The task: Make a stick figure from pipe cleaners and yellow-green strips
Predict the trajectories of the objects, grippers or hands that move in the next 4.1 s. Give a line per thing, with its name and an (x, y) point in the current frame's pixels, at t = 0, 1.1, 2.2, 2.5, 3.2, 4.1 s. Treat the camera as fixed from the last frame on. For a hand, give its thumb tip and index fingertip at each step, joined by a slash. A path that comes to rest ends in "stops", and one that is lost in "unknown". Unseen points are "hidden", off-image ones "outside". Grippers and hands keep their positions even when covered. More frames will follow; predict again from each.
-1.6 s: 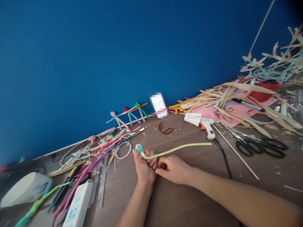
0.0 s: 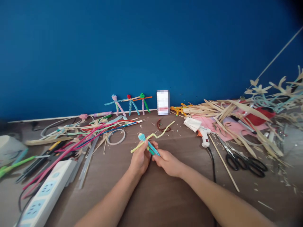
blue pipe cleaner figure with yellow-green arms: (149, 144) (148, 154) (146, 155) (146, 155) (149, 156) (145, 154)
left hand: (149, 140)/(152, 138) (155, 150)/(155, 152) (153, 144)/(153, 149) (152, 145)/(152, 149) (158, 150)/(157, 152) (150, 142)/(149, 146)
right hand: (154, 156)/(154, 161) (159, 148)/(159, 154) (160, 154)/(155, 153) (158, 150)/(159, 150) (162, 145)/(161, 145) (161, 148)/(158, 147)

